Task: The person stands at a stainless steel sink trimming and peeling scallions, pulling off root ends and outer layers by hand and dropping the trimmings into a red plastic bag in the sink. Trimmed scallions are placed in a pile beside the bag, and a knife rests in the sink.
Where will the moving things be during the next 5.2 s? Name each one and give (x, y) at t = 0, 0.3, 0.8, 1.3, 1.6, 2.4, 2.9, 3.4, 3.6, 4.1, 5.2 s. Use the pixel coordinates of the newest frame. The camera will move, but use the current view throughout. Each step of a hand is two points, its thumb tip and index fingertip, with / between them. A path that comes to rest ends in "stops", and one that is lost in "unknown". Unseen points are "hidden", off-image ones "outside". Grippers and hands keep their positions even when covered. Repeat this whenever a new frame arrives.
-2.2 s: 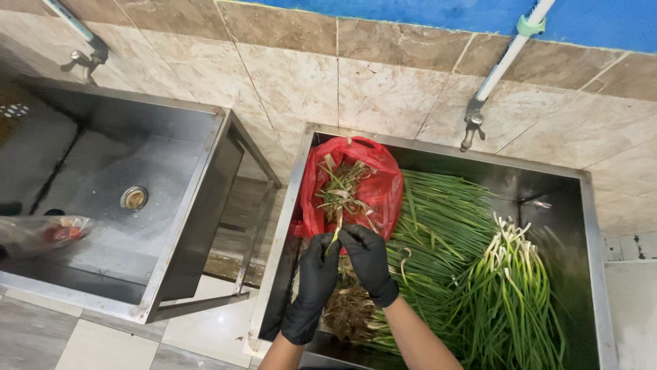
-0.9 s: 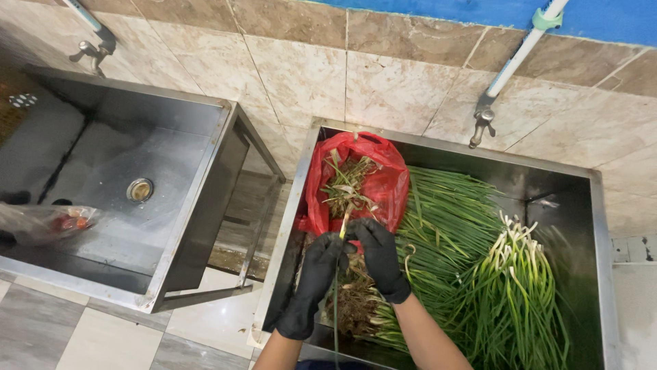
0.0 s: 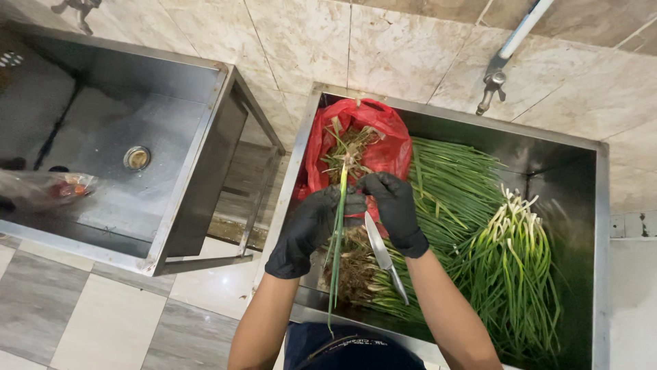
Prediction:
single scallion: (340, 214) (337, 212) (315, 189) (317, 199) (307, 197) (359, 201) (374, 205) (374, 209) (375, 214) stops
left hand: (334, 191)/(355, 190) (332, 188)/(353, 185) (300, 162)/(309, 152) (298, 169)/(302, 172) (293, 165)/(302, 176) (352, 210)/(354, 194) (366, 216)/(373, 221) (365, 223)/(369, 215) (363, 230)/(368, 221) (366, 230)/(369, 221) (368, 229)/(371, 228)
right hand: (370, 182)/(362, 188) (377, 185)/(368, 190) (359, 258)/(353, 246) (356, 256)/(356, 255) (373, 222)/(370, 210) (365, 204)/(366, 193) (395, 190)/(387, 197) (378, 219)/(377, 211) (382, 225)/(381, 216) (383, 221)/(379, 219) (383, 222)/(391, 216)

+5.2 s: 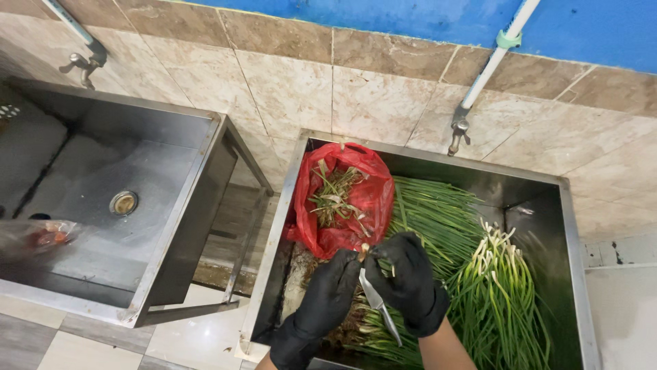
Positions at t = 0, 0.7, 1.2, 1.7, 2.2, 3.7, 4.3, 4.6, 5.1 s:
steel kitchen knife: (376, 301) (376, 301) (376, 301) (376, 301) (376, 301) (388, 293) (392, 275) (372, 254) (413, 200)
single scallion: (361, 255) (354, 252) (342, 263) (345, 250) (326, 263) hidden hidden hidden hidden
bunch of scallions: hidden hidden hidden hidden hidden (368, 321) (368, 321) (367, 296) (374, 259)
left hand: (357, 267)/(359, 266) (353, 261)/(355, 257) (343, 254)/(355, 251) (348, 256)/(350, 244) (321, 250)/(337, 233) (366, 311)/(357, 292) (362, 298)/(365, 286) (368, 285)/(371, 275) (353, 230)/(358, 223)
right hand: (371, 259)/(378, 252) (363, 258)/(364, 251) (367, 253)/(369, 245) (356, 265)/(367, 254) (371, 230)/(370, 220) (389, 324)/(396, 304) (394, 318)/(401, 316) (360, 295)/(369, 290) (383, 236)/(387, 249)

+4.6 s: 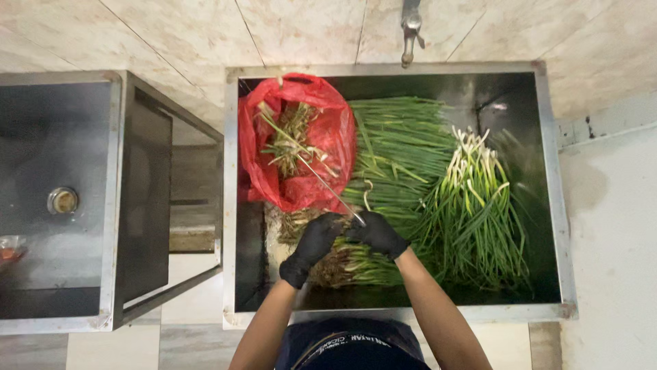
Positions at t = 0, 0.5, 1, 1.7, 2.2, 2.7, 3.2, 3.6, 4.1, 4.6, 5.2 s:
steel kitchen knife: (339, 197) (366, 135) (374, 112) (305, 186) (306, 194) (367, 220) stops
bunch of scallions: (347, 234) (343, 200) (376, 173) (300, 205) (302, 219) (310, 226) (312, 197) (310, 184) (305, 176) (303, 176) (290, 192)
left hand: (345, 224)/(347, 213) (316, 175)/(320, 166) (332, 201)/(329, 196) (308, 182)/(310, 176) (318, 196)/(322, 197) (292, 190)/(306, 188) (290, 162)/(301, 155) (309, 162)/(309, 158) (299, 143)/(308, 149) (306, 155)/(311, 152) (290, 175)/(293, 173)
right hand: (340, 234)/(348, 226) (349, 173)/(356, 185) (374, 155)/(379, 151) (334, 196)/(342, 191) (334, 193)/(342, 195) (362, 234)/(374, 226) (310, 190)/(306, 188) (315, 177)/(314, 175) (322, 156)/(323, 161) (311, 164)/(310, 167) (328, 99)/(324, 117)

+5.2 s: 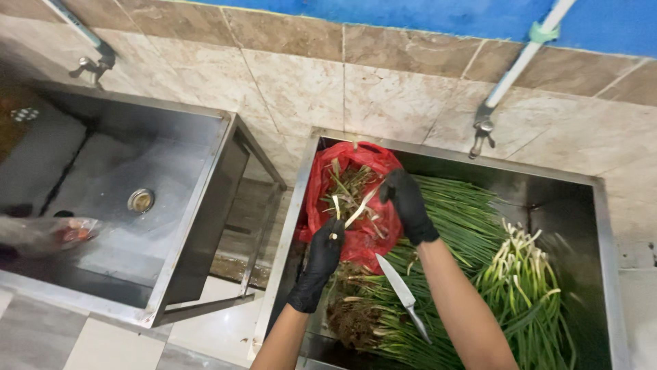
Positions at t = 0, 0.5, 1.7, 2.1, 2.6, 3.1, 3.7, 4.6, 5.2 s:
bunch of scallions: (338, 242) (324, 252) (339, 259) (326, 251) (304, 239) (319, 232) (345, 196) (309, 201) (316, 219)
scallion with curved white stem: hidden hidden (353, 214) (412, 203) (461, 190) (461, 180) hidden hidden hidden
left hand: (341, 226)/(344, 225) (320, 235)/(331, 241) (341, 230)/(349, 243) (326, 227)/(338, 234) (302, 217)/(314, 223) (329, 206)/(337, 205) (342, 167)/(348, 166) (294, 165)/(300, 165) (318, 203)/(320, 201)
right hand: (393, 168)/(385, 183) (347, 203)/(345, 199) (359, 205)/(351, 208) (435, 173)/(422, 177) (487, 169)/(471, 164) (488, 155)/(473, 149) (392, 217)/(378, 211) (398, 271)/(391, 271) (367, 276)/(371, 283)

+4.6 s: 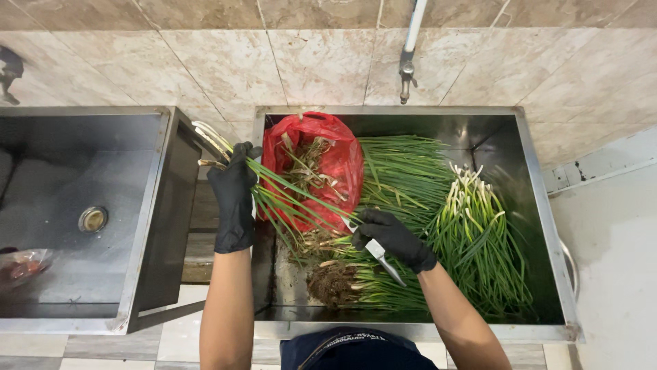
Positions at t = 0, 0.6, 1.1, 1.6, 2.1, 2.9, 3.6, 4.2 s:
bunch of scallions: (265, 180) (275, 196) (283, 213) (313, 225) (335, 201) (267, 200) (328, 189) (317, 207)
left hand: (242, 147)/(249, 146) (274, 179)/(276, 178) (285, 199)/(291, 196) (304, 204)/(325, 190) (336, 184)/(348, 175) (281, 175)/(292, 167) (338, 192)/(344, 188) (323, 205)/(322, 203)
right hand: (362, 229)/(356, 231) (338, 243)/(343, 249) (325, 182)/(324, 169) (457, 189)/(447, 184) (343, 214)/(345, 205) (374, 142)/(362, 144) (343, 182)/(341, 178) (342, 180)/(342, 178)

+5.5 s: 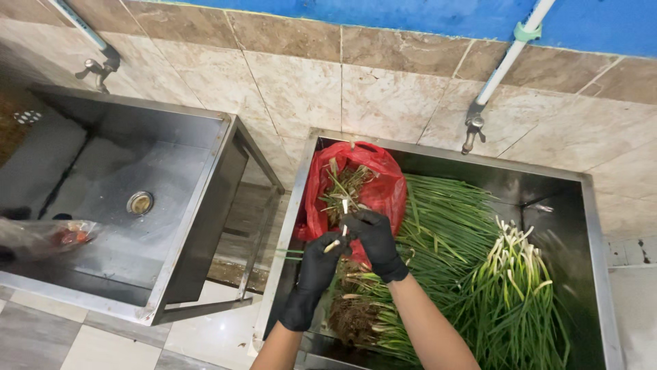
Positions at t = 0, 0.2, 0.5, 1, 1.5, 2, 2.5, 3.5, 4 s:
bunch of scallions: (340, 238) (342, 242) (338, 241) (341, 239) (339, 238) (328, 240) (329, 247) (287, 272) (247, 317)
left hand: (345, 243)/(348, 242) (343, 244)/(348, 246) (340, 239)/(346, 239) (345, 237)/(348, 235) (341, 233)/(347, 231) (327, 227)/(330, 224) (325, 233)/(334, 236) (282, 259)/(293, 258) (224, 308)/(234, 278)
right hand: (348, 220)/(345, 225) (358, 210)/(351, 219) (364, 199)/(363, 190) (353, 219)/(348, 215) (360, 215)/(358, 221) (355, 195)/(353, 192) (367, 186)/(363, 189) (445, 292)/(439, 283) (310, 336)/(309, 334)

